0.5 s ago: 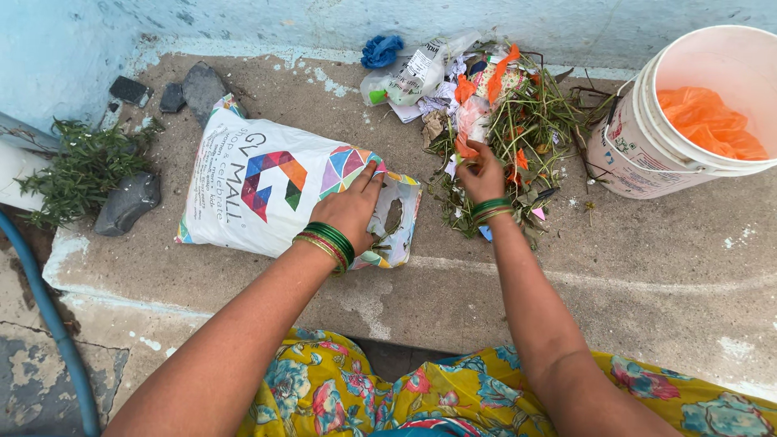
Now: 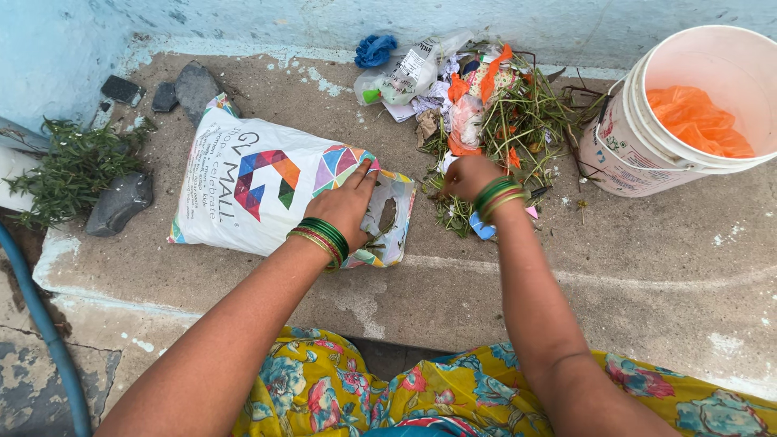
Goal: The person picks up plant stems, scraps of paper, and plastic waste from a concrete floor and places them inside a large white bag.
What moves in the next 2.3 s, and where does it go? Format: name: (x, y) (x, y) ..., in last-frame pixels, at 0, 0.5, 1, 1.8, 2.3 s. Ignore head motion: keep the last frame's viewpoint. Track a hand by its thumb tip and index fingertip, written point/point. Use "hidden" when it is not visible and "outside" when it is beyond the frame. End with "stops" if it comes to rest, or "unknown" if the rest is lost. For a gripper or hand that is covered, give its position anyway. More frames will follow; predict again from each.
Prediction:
right hand: (448, 191)/(448, 187) (403, 205)/(403, 195) (438, 233)/(443, 179) (500, 144)/(500, 134) (412, 206)/(402, 186)

